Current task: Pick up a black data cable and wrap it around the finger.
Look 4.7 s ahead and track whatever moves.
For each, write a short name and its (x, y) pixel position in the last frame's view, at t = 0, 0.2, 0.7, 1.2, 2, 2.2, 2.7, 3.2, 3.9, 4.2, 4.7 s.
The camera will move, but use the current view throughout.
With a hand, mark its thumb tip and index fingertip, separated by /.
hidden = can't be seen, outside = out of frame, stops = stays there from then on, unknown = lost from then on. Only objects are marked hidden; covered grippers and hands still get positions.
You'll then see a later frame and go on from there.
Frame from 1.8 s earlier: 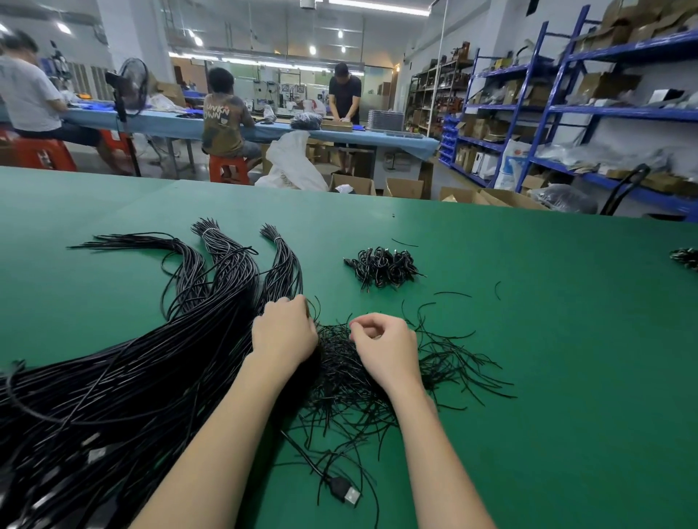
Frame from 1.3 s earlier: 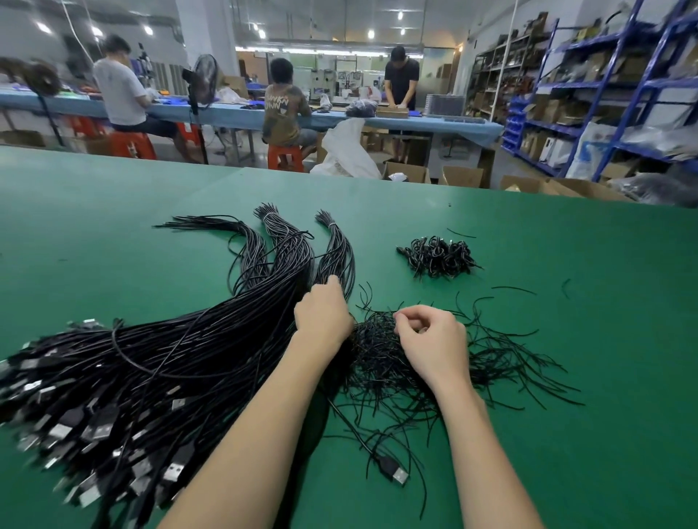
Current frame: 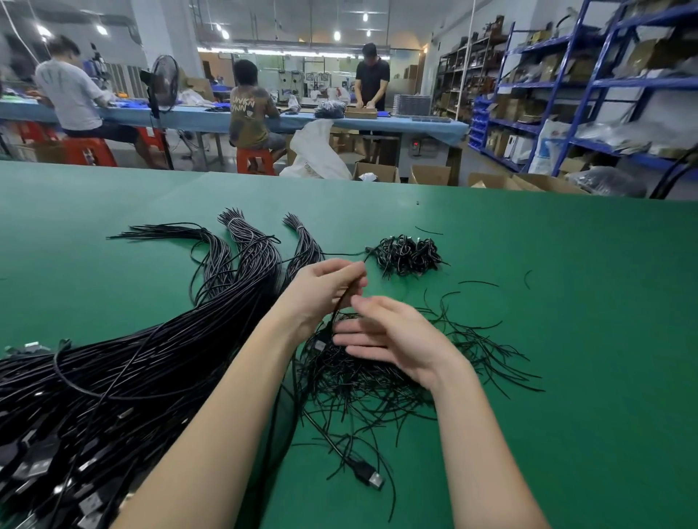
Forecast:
black USB data cable: (338, 308) (349, 304) (392, 294) (377, 276) (360, 303) (378, 274) (352, 269) (353, 291) (355, 291) (353, 291) (353, 281)
left hand: (364, 266)/(367, 273) (373, 262)/(378, 270) (414, 300)/(426, 244) (391, 269)/(407, 247) (393, 252)/(433, 301) (399, 266)/(425, 300) (363, 244)/(386, 239) (366, 241)/(395, 227) (367, 256)/(395, 254) (363, 254)/(394, 247) (354, 239)/(391, 229)
right hand: (350, 297)/(343, 305) (341, 310)/(341, 312) (394, 277)/(393, 295) (396, 285)/(400, 271) (393, 302)/(401, 303) (378, 272)/(403, 265) (372, 251)/(381, 276) (363, 312)/(377, 346) (365, 235)/(383, 257) (389, 260)/(393, 284) (370, 304)/(388, 342)

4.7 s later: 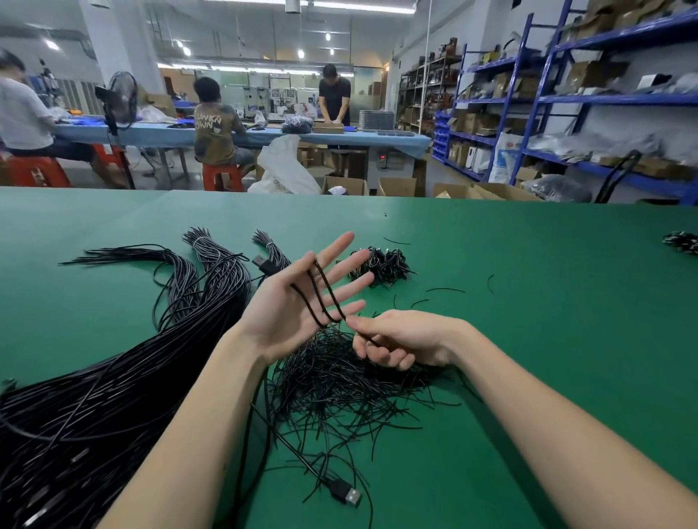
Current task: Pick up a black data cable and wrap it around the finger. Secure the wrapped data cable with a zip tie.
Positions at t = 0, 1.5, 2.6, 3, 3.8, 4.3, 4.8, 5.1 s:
black USB data cable: (322, 297) (341, 329) (349, 309) (361, 311) (375, 316) (355, 292) (337, 292) (336, 295)
black twist tie: hidden hidden hidden hidden hidden hidden (366, 354) (385, 328)
left hand: (320, 254)/(357, 243) (376, 319)/(395, 323) (361, 294)/(375, 299) (370, 304)/(378, 321) (385, 310)/(381, 316) (357, 294)/(358, 298) (343, 288)/(345, 292) (342, 288)/(344, 292)
right hand: (340, 318)/(359, 355) (328, 305)/(328, 295) (360, 296)/(364, 293) (366, 292)/(369, 294) (381, 298)/(387, 300) (375, 311)/(381, 308) (368, 346)/(368, 349) (387, 325)/(381, 329)

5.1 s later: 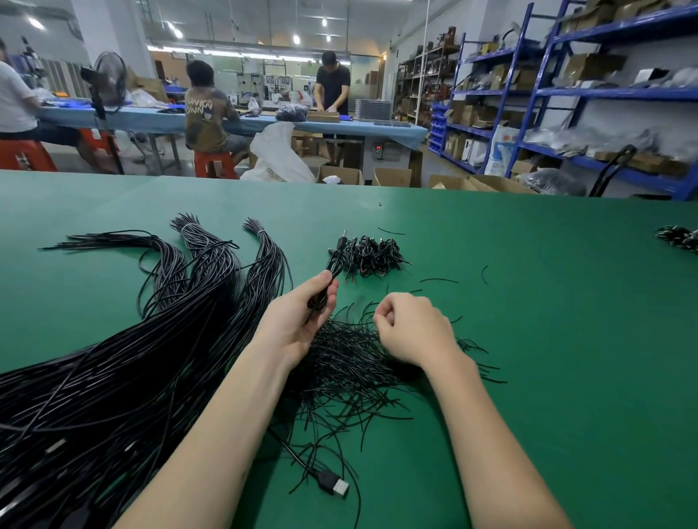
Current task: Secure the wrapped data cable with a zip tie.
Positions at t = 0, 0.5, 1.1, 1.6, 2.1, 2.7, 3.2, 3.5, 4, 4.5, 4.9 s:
black USB data cable: (327, 284) (357, 282) (360, 281) (364, 280) (365, 282) (363, 292) (380, 340) (379, 315) (366, 295) (357, 290) (358, 291)
black twist tie: (376, 317) (362, 280) (362, 285) (364, 283) (362, 285) (367, 299) (370, 331) (374, 305) (366, 290) (361, 283) (360, 284)
left hand: (333, 276)/(335, 281) (355, 288)/(360, 288) (356, 288)/(358, 287) (359, 289)/(362, 284) (358, 290)/(365, 286) (362, 291)/(369, 292) (373, 337)/(373, 335) (375, 311)/(373, 308) (366, 285)/(363, 285) (358, 281)/(359, 279) (362, 289)/(363, 298)
right hand: (379, 314)/(373, 319) (364, 273)/(364, 268) (362, 288)/(367, 283) (365, 288)/(370, 287) (362, 288)/(370, 286) (369, 305)/(367, 302) (372, 328)/(370, 330) (376, 297)/(373, 303) (368, 290)/(367, 293) (364, 281)/(362, 282) (362, 280)/(363, 280)

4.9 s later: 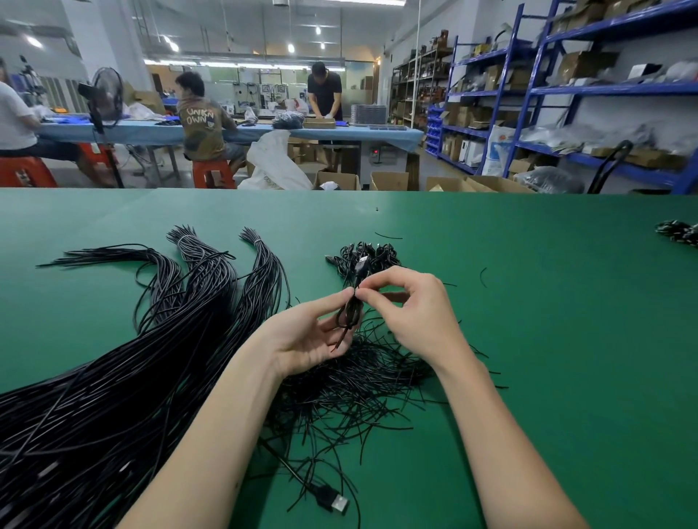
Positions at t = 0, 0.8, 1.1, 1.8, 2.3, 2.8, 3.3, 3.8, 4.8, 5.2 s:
black USB data cable: (353, 300) (369, 292) (349, 304) (351, 298) (351, 299) (345, 296) (349, 297) (345, 295) (345, 296) (345, 289)
left hand: (358, 297)/(359, 307) (357, 293)/(362, 280) (352, 294)/(355, 296) (344, 282)/(349, 291) (355, 300)/(347, 304) (348, 291)/(346, 291) (353, 297)/(347, 290) (349, 291)/(347, 294) (348, 295)/(347, 296) (343, 287)/(339, 287)
right hand: (357, 288)/(358, 289) (366, 296)/(362, 293) (354, 292)/(355, 294) (359, 290)/(358, 293) (356, 296)/(357, 301) (360, 302)/(358, 291) (353, 299)/(352, 309) (352, 297)/(356, 293) (357, 291)/(356, 298) (355, 289)/(355, 285)

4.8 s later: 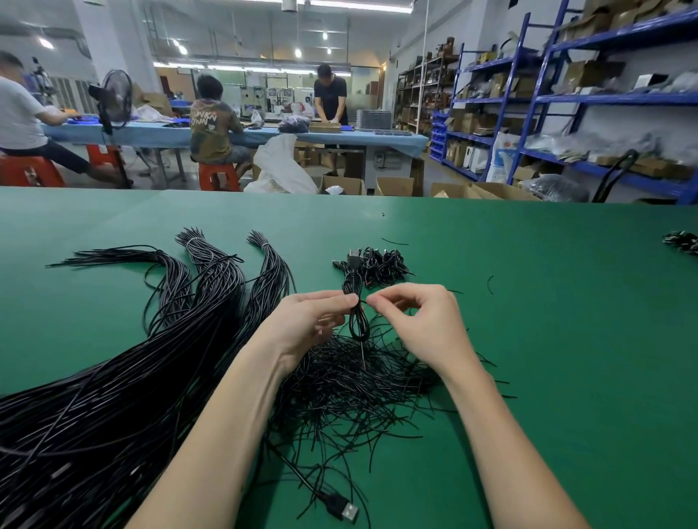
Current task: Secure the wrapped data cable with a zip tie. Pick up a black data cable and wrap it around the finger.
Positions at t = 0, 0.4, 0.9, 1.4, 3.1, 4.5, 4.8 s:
black USB data cable: hidden hidden hidden hidden hidden (252, 338) (297, 285)
left hand: (358, 302)/(356, 302) (354, 294)/(349, 293) (357, 298)/(351, 292) (349, 295)/(344, 292) (362, 299)/(369, 301) unknown
right hand: (367, 297)/(367, 305) (365, 295)/(365, 291) (363, 309)/(363, 312) (395, 299)/(381, 302) (374, 326)/(381, 351) (273, 313)/(257, 326) (309, 265)/(309, 263)

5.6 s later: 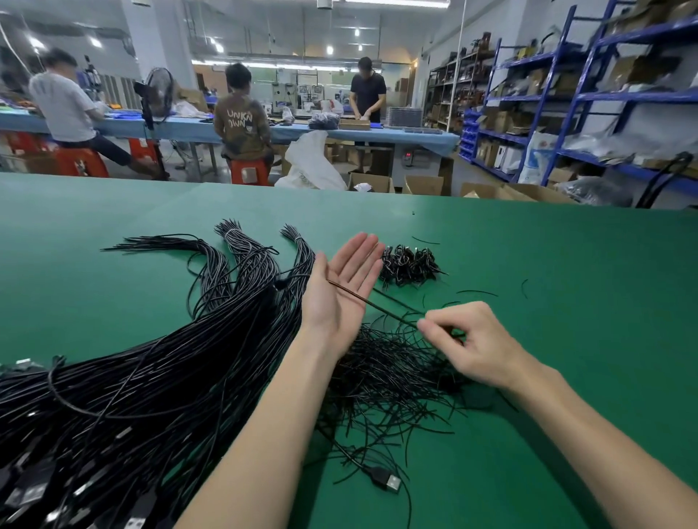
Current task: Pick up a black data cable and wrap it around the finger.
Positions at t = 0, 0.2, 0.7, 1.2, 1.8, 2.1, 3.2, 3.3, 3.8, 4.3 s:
black USB data cable: (371, 304) (374, 308) (382, 297) (381, 307) (385, 294) (378, 289) (390, 297) (384, 297) (381, 305) (373, 300)
left hand: (322, 249)/(370, 242) (349, 238)/(410, 248) (389, 252)/(438, 281) (397, 259)/(441, 275) (391, 262)/(420, 272) (363, 249)/(405, 254) (391, 272)/(417, 296) (384, 267)/(417, 289) (410, 287)/(420, 296) (393, 278)/(409, 284)
right hand: (417, 320)/(448, 346) (421, 332)/(456, 346) (391, 259)/(406, 284) (393, 335)/(403, 349) (403, 264)/(399, 278) (409, 286)/(398, 283) (418, 284)/(409, 291) (415, 284)/(410, 286) (406, 293)/(400, 287) (393, 303)/(416, 294)

